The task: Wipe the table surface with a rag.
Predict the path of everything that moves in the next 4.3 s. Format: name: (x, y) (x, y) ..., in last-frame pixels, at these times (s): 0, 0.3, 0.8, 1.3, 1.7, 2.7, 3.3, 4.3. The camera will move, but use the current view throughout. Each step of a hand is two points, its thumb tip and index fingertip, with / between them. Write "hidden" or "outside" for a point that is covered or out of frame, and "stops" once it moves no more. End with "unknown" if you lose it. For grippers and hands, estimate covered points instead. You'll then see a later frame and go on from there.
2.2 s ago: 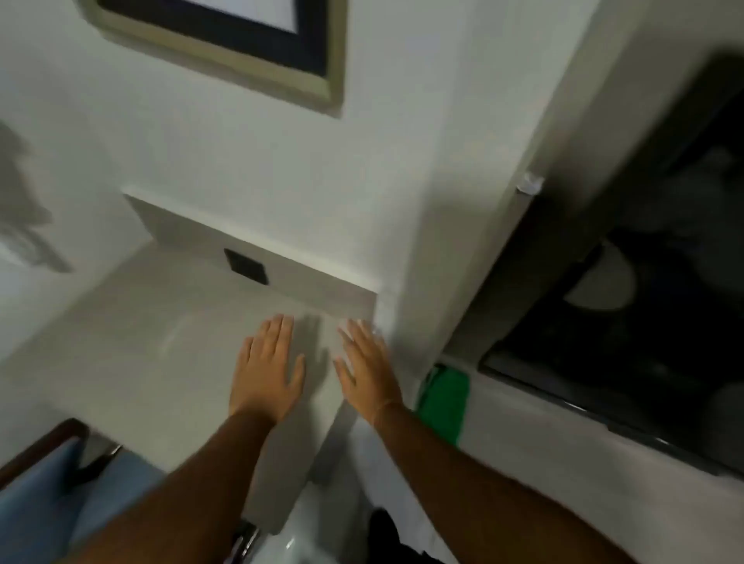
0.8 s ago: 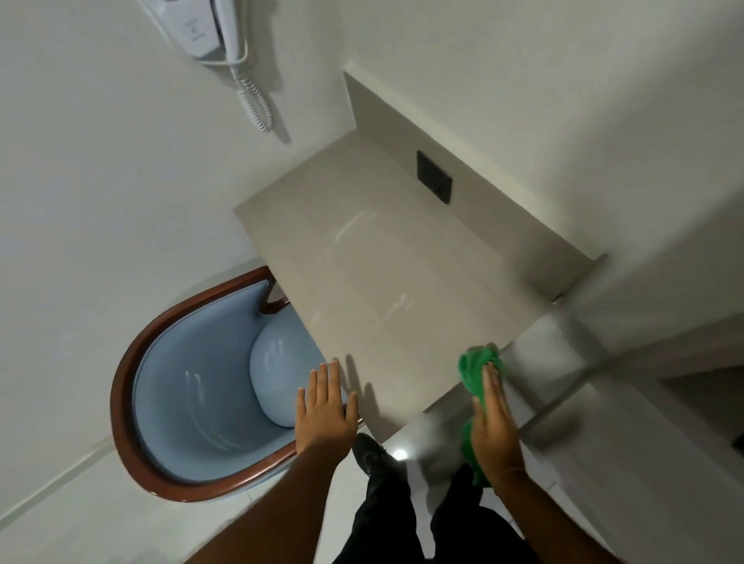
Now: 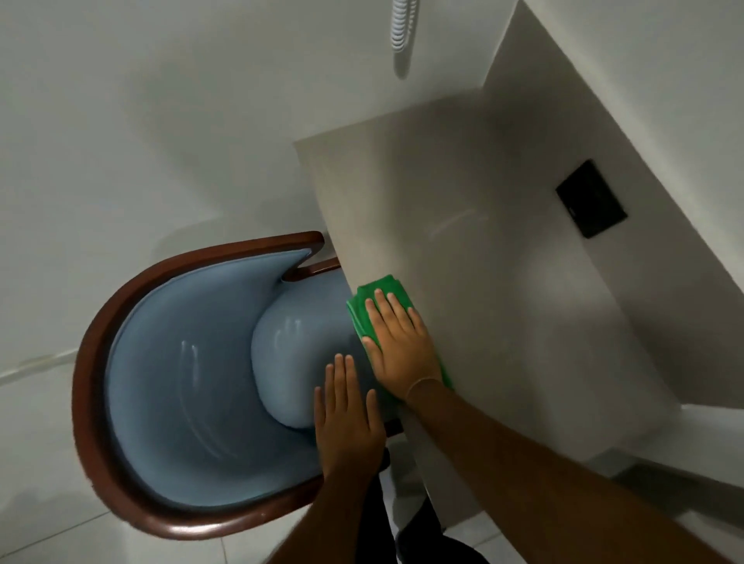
green rag: (393, 329) (387, 271) (500, 182) (488, 134) (348, 167) (394, 216) (541, 235) (529, 341)
left hand: (369, 392)/(345, 356) (369, 360)/(349, 326) (385, 271)/(356, 246) (387, 274)/(361, 249) (390, 279)/(361, 250) (379, 271)/(354, 244) stops
right hand: (369, 337)/(375, 303) (368, 278)/(371, 246) (485, 179)/(500, 158) (471, 135)/(484, 114) (312, 187)/(310, 160) (354, 237)/(352, 210) (516, 238)/(528, 214) (483, 353)/(507, 315)

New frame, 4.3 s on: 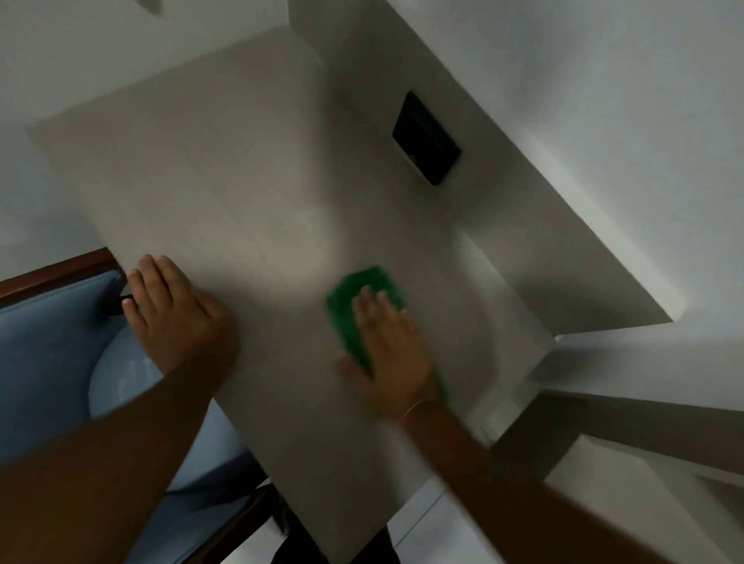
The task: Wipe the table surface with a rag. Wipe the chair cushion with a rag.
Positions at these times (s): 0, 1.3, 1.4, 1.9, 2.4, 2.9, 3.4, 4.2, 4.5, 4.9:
green rag: (379, 331) (244, 436) (142, 521) outside outside (179, 549) (43, 559) (159, 432) (130, 377) (178, 457)
left hand: (190, 292)/(149, 261) outside outside outside outside outside outside outside outside outside
right hand: (346, 352)/(366, 299) (246, 439)/(250, 398) (137, 508)/(133, 461) outside outside/(8, 388) (127, 535)/(152, 508) outside/(51, 486) (140, 419)/(150, 393) (105, 391)/(109, 357) (170, 493)/(143, 483)

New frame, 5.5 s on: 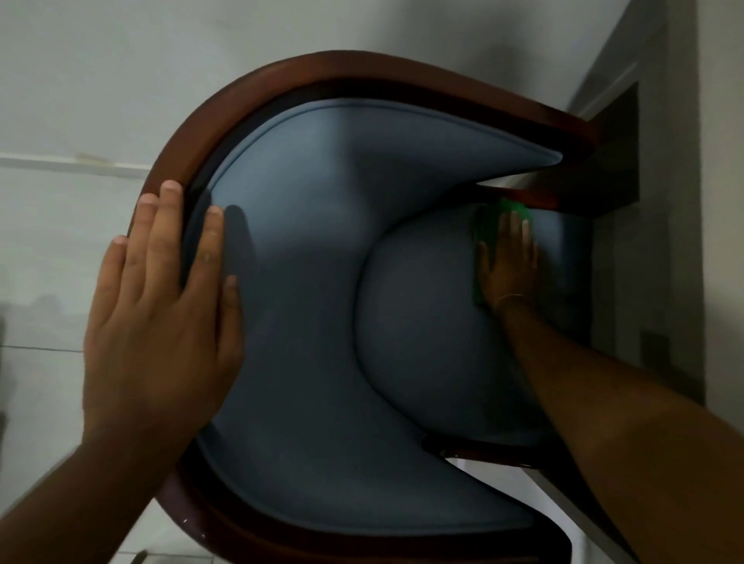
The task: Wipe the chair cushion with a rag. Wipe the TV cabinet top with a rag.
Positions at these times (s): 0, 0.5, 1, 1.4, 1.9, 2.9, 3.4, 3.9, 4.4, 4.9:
green rag: (500, 250) (420, 383) (445, 272) (459, 300) (475, 367) (404, 370) (478, 375) hidden outside outside
left hand: (224, 277)/(202, 200) (227, 274)/(200, 198) (225, 276)/(198, 199) (224, 277)/(196, 200) (226, 283)/(203, 203) (233, 286)/(211, 218) (253, 318)/(244, 218) unknown
right hand: (486, 248)/(508, 221) (403, 408)/(388, 375) (430, 280)/(430, 246) (431, 316)/(440, 279) (463, 380)/(457, 347) (393, 384)/(369, 357) (492, 401)/(506, 324) unknown

